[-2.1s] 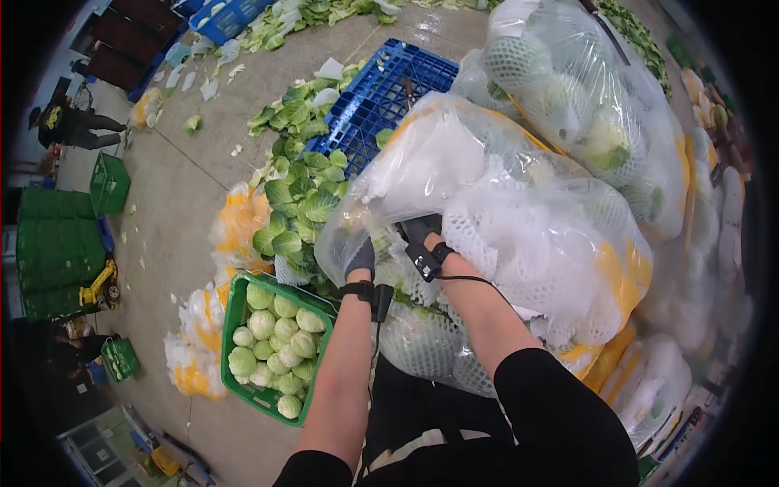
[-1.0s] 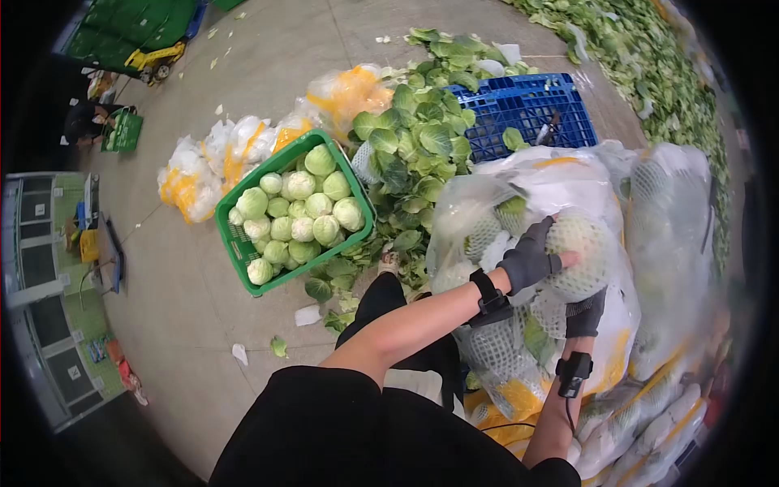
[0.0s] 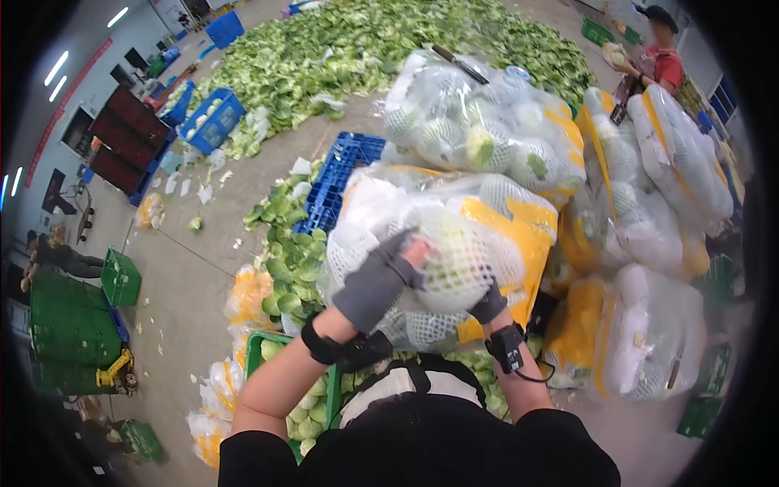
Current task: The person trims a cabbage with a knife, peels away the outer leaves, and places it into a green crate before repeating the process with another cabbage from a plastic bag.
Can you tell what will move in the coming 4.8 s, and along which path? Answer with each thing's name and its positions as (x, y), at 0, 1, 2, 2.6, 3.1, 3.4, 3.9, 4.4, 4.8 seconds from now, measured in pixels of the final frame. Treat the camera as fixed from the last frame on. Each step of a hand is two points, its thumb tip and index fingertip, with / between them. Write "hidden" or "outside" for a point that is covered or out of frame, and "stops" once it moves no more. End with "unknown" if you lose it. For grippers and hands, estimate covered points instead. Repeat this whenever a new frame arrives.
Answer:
green cabbage: (450, 264) (399, 259) (301, 336) (374, 433) (439, 468) outside (531, 480) outside outside
left hand: (422, 246)/(426, 239) (383, 272)/(372, 244) (271, 384)/(274, 325) (378, 461)/(337, 423) outside/(441, 474) outside/(488, 481) (496, 472)/(512, 442) outside/(524, 480) outside
right hand: (465, 281)/(451, 261) (434, 245)/(432, 227) (337, 312)/(326, 310) (390, 448)/(420, 409) outside/(471, 452) outside/(494, 469) outside/(547, 465) outside outside/(548, 472)

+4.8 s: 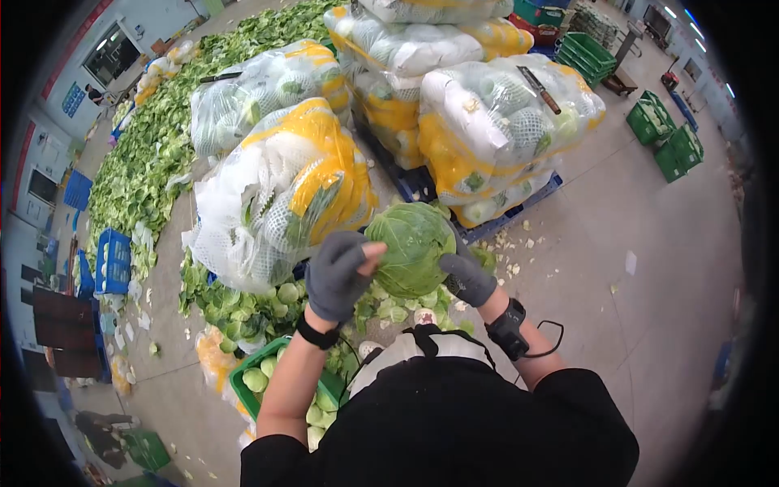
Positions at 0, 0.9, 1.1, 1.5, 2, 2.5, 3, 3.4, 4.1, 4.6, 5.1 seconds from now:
green cabbage: (410, 248) (419, 257) (414, 261) (426, 244) (426, 237) (424, 252) (407, 293) (398, 253) (416, 263) (427, 284) (416, 245)
large veined cabbage leaf: hidden hidden hidden hidden hidden (365, 214) (374, 240) (379, 200) (380, 216) (340, 234) hidden
left hand: (373, 254)/(370, 231) (401, 283)/(388, 241) (398, 268)/(391, 237) (369, 309)/(370, 310) (389, 245)/(390, 206) (336, 203)/(345, 206) (347, 217)/(345, 215) (360, 258)/(373, 229) (373, 265)/(360, 240) (356, 251)/(348, 253) (393, 270)/(371, 228)
right hand: (444, 262)/(427, 214) (461, 275)/(429, 211) (456, 272)/(421, 216) (474, 221)/(429, 215) (473, 198)/(420, 206) (474, 252)/(433, 239) (447, 306)/(409, 249) (438, 280)/(419, 213) (452, 273)/(440, 226) (472, 280)/(435, 258) (477, 241)/(429, 230)

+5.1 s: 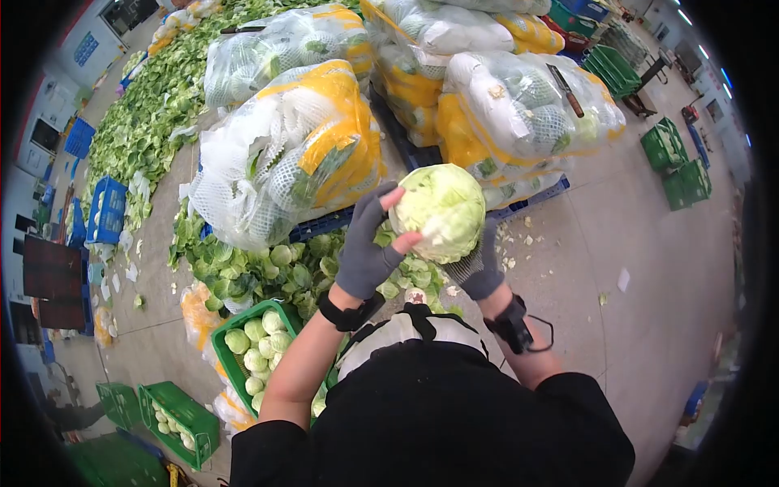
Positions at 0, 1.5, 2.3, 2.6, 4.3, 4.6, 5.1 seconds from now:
green cabbage: (438, 213) (462, 252) (460, 233) (453, 232) (380, 222) (387, 227) (422, 221)
left hand: (413, 235)/(396, 189) (441, 235)/(449, 203) (451, 278)/(444, 192) (457, 273)/(437, 198) (374, 266)/(339, 189) (374, 260)/(355, 205) (344, 258)/(332, 225)
right hand: (500, 219)/(449, 202) (458, 231)/(431, 217) (461, 228)/(442, 210) (459, 214)/(440, 201) (365, 252)/(358, 205) (427, 193)/(385, 193) (388, 251)/(384, 213)

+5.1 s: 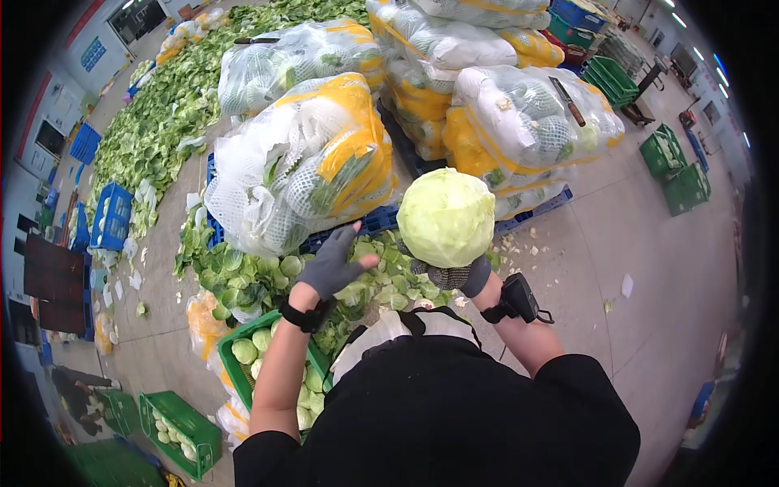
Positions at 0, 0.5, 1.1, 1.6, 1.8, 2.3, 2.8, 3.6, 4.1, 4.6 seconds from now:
green cabbage: (447, 218) (357, 236) (388, 272) (463, 209) (511, 179) (563, 110) (562, 119) (569, 125) (563, 124) (556, 120)
wooden-handled knife: (567, 101) (567, 101) (567, 101) (567, 101) (567, 101) (576, 102) (565, 127) (571, 117) (569, 126) (567, 108)
left hand: (371, 256)/(357, 225) (301, 240)/(355, 213) (374, 305)/(365, 235) (457, 212)/(458, 195) (512, 172)/(497, 172) (567, 125)/(552, 94) (568, 135)/(552, 105) (575, 146)/(560, 108) (572, 139)/(550, 111) (566, 134)/(542, 110)
right hand: (417, 246)/(410, 212) (428, 225)/(400, 220) (418, 268)/(410, 241) (495, 193)/(481, 184) (573, 125)/(573, 129) (577, 117)/(581, 120) (577, 148)/(578, 142) (577, 135)/(577, 137) (577, 148)/(577, 141) (579, 130)/(579, 125)

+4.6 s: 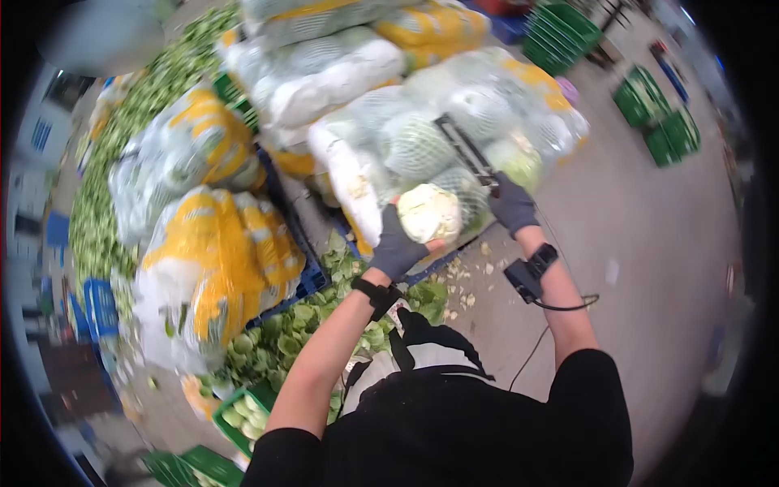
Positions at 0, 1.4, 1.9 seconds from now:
green cabbage: (430, 214) (265, 480) hidden
left hand: (445, 242)/(408, 194) (254, 462)/(260, 468) (227, 423)/(234, 417)
right hand: (491, 192)/(494, 177) (236, 346)/(221, 332) (204, 354)/(200, 341)

